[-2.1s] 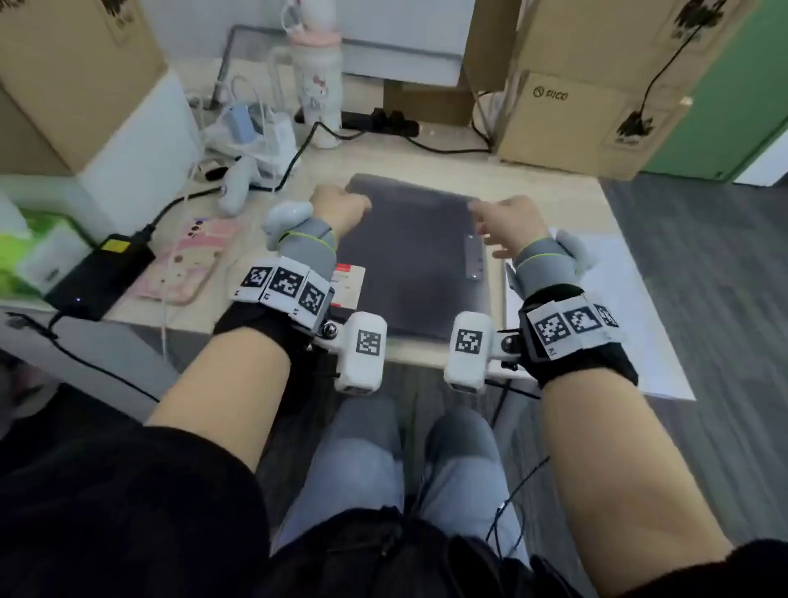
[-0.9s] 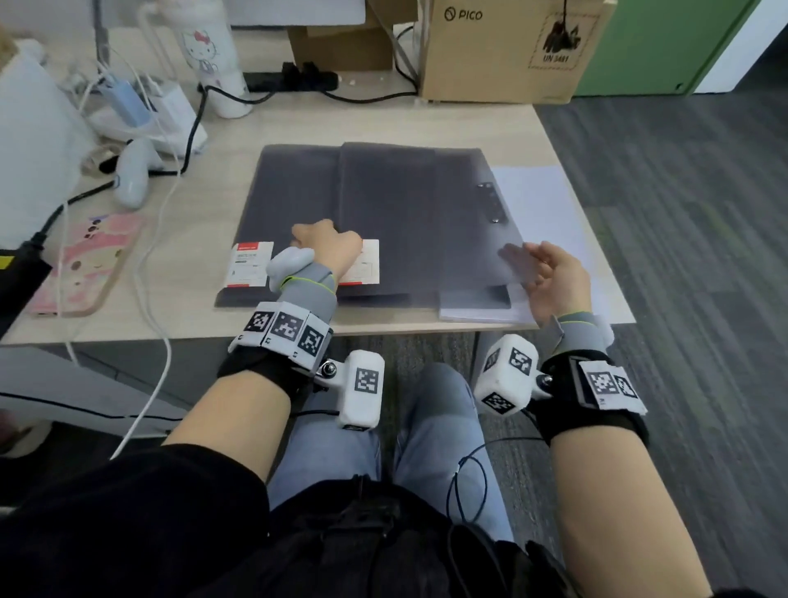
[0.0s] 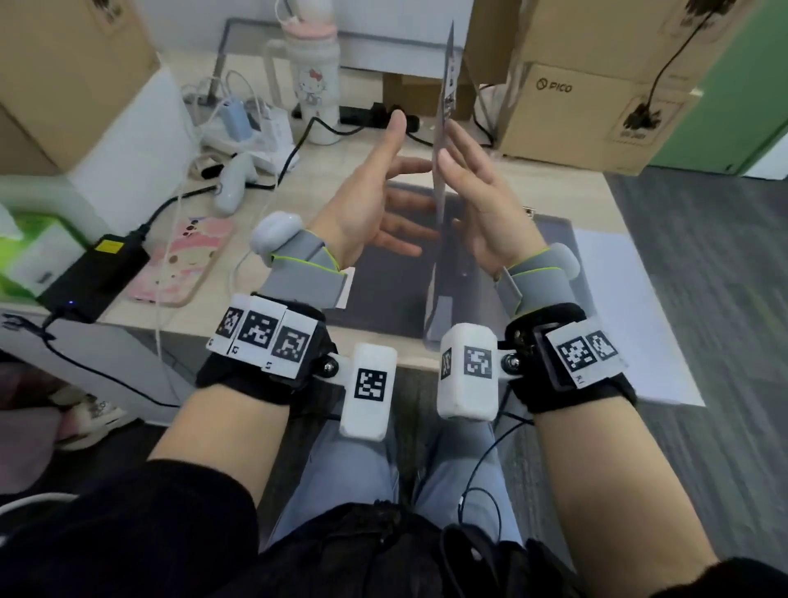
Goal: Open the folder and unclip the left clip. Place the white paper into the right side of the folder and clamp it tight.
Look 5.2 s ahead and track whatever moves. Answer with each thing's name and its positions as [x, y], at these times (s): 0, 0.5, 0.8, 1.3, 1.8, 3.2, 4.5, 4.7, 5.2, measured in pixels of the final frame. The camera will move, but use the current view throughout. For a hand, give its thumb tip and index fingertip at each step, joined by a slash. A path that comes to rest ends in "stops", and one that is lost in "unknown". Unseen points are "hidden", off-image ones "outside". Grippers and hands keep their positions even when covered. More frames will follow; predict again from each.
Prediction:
translucent gray clip folder: [462, 259] [442, 253] [442, 260] [451, 265] [448, 264] [430, 294] [435, 280] [431, 270] [431, 270]
left hand: [397, 121]/[446, 173] [274, 252]/[273, 255] [276, 249]/[268, 255] [287, 252]/[273, 257] [290, 189]/[301, 205] [492, 208]/[492, 207] [488, 198]/[514, 192] [486, 214]/[510, 208] [539, 301]/[555, 291]
right hand: [429, 154]/[440, 132] [310, 236]/[330, 222] [329, 254]/[360, 228] [337, 267]/[372, 229] [338, 272]/[370, 229] [482, 239]/[504, 240] [485, 236]/[505, 239] [501, 249]/[509, 249] [606, 314]/[609, 296]

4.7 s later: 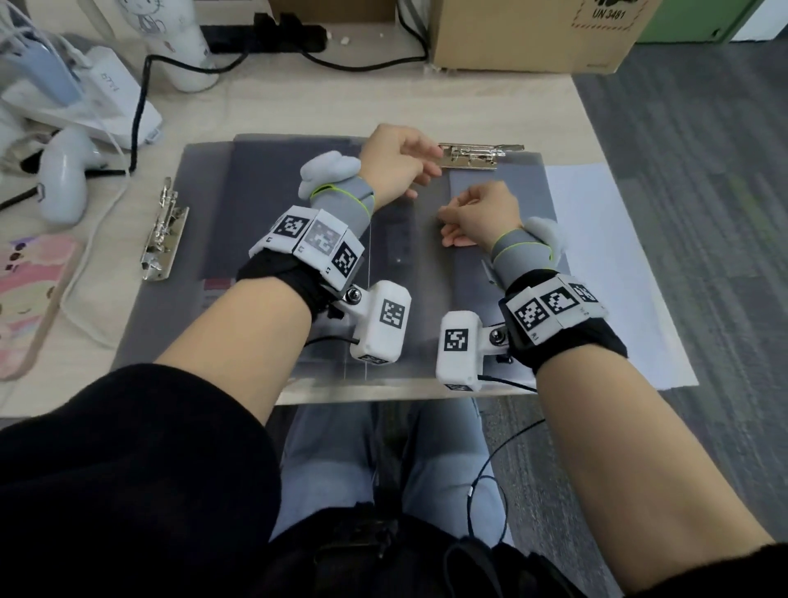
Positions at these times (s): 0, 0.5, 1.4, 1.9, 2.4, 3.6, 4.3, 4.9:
white paper sheet: [585, 247] [585, 247] [591, 256] [593, 254] [596, 253] [542, 91] [467, 260] [460, 259]
left hand: [411, 170]/[442, 157] [490, 285]/[510, 266] [502, 301]/[512, 278] [503, 300]/[512, 278] [502, 301]/[510, 278] [426, 179]/[420, 159] [394, 222]/[383, 194] [388, 220]/[408, 207]
right hand: [440, 213]/[448, 215] [575, 288]/[578, 259] [619, 322]/[650, 301] [625, 321]/[649, 302] [634, 318]/[645, 302] [569, 214]/[587, 183] [536, 235]/[561, 223] [545, 234]/[559, 215]

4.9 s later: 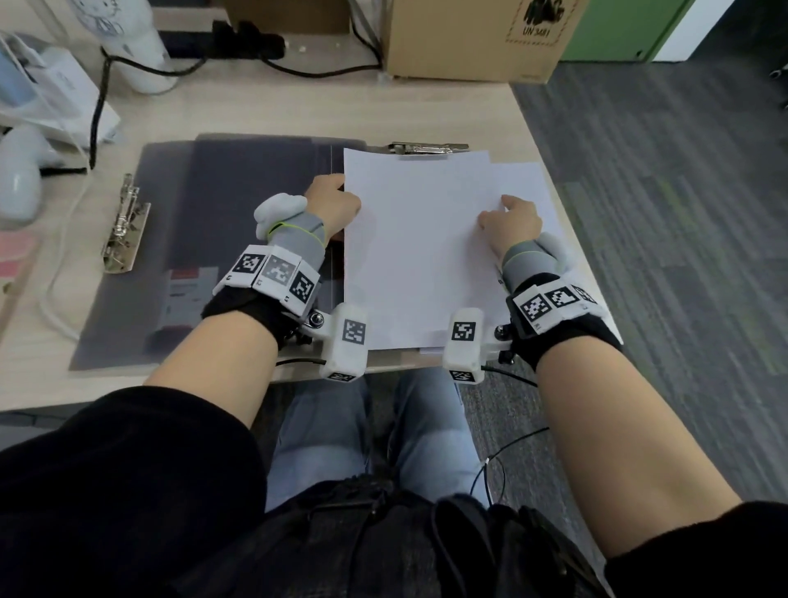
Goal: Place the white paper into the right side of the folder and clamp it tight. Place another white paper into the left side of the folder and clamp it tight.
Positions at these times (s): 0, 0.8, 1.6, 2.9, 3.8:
left hand: [349, 210]/[368, 199] [352, 197]/[366, 170] [379, 197]/[399, 184] [417, 237]/[436, 218] [467, 300]/[493, 270]
right hand: [492, 220]/[504, 205] [469, 207]/[453, 198] [405, 110]/[389, 131] [457, 209]/[476, 198] [543, 288]/[576, 263]

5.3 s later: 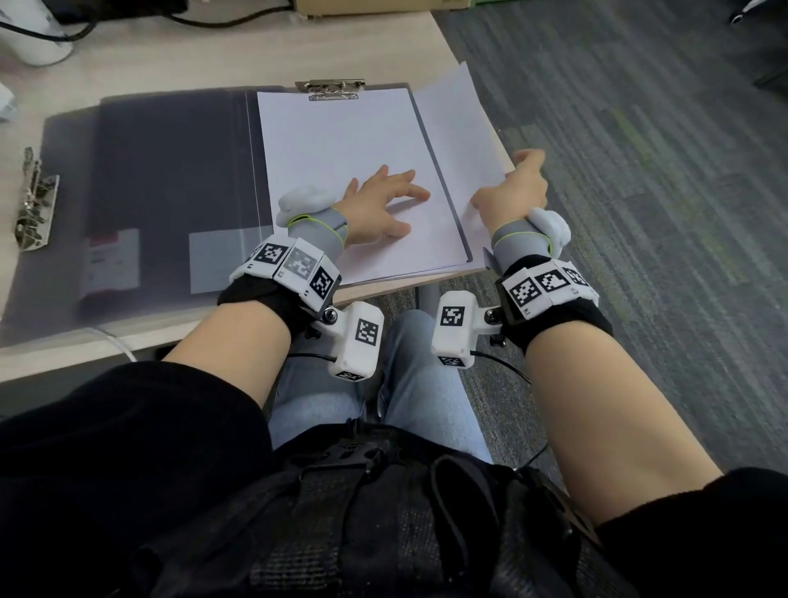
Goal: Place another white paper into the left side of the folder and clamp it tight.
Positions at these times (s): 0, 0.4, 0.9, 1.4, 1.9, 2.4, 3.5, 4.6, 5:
translucent gray clip folder: [252, 191] [252, 191] [252, 191] [252, 191] [252, 191] [252, 191] [276, 180] [271, 179] [266, 181]
white paper sheet: [465, 154] [462, 131] [404, 42] [282, 11] [163, 51] [158, 194] [142, 216] stops
left hand: [402, 230]/[427, 197] [401, 228]/[426, 192] [298, 29]/[288, 41] outside/[166, 13] [63, 114]/[64, 83] [18, 232]/[31, 225] [63, 248]/[49, 226] [13, 162]/[23, 176] [24, 203]/[26, 219]
right hand: [487, 192]/[513, 161] [504, 163]/[493, 173] [506, 33]/[467, 34] [327, 88]/[344, 79] [231, 82]/[225, 73] [219, 178]/[239, 169] [172, 191]/[158, 168] [103, 228]/[83, 177] [103, 227]/[82, 176]

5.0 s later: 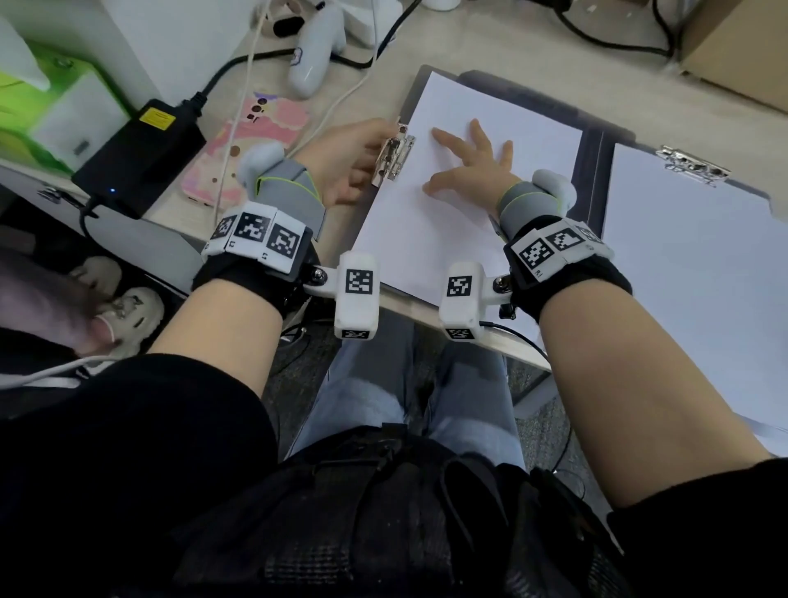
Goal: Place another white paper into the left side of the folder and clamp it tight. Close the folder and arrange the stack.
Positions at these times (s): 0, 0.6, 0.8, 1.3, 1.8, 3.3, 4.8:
translucent gray clip folder: [589, 228] [584, 228] [586, 230] [612, 292] outside [736, 303] [668, 371]
translucent gray clip folder: hidden hidden hidden [455, 266] [455, 266] [533, 221] [760, 293]
white paper sheet: [468, 197] [467, 197] [469, 192] [508, 157] hidden hidden hidden
left hand: [400, 142]/[396, 157] [386, 176]/[393, 167] [389, 176]/[388, 182] [436, 102]/[453, 105] outside [475, 221]/[429, 183] [650, 251]/[633, 244]
right hand: [429, 189]/[434, 133] [428, 187]/[433, 133] [428, 185]/[442, 133] [462, 152]/[484, 116] outside [606, 251]/[590, 235] outside

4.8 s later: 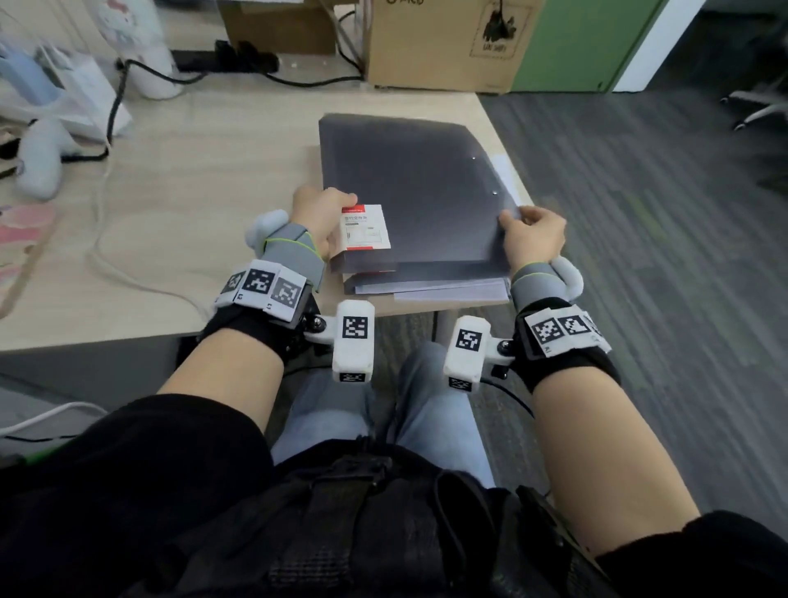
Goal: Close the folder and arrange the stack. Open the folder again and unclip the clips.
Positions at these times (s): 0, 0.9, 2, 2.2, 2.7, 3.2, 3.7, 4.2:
translucent gray clip folder: [425, 279] [342, 236] [188, 182] stops
translucent gray clip folder: [412, 195] [338, 151] [279, 198] [314, 193] [350, 163] [223, 200] [264, 217] [282, 217]
left hand: [357, 201]/[350, 202] [284, 162]/[290, 172] [250, 190]/[235, 174] [282, 197]/[271, 180] [333, 158]/[339, 157] [93, 88]/[181, 117] [98, 233]/[95, 239] [128, 232]/[124, 238]
right hand: [502, 212]/[513, 206] [421, 180]/[443, 190] [374, 190]/[379, 172] [401, 181]/[401, 163] [400, 129]/[369, 126] [112, 118]/[153, 95] [161, 210]/[177, 198] [186, 226]/[179, 211]

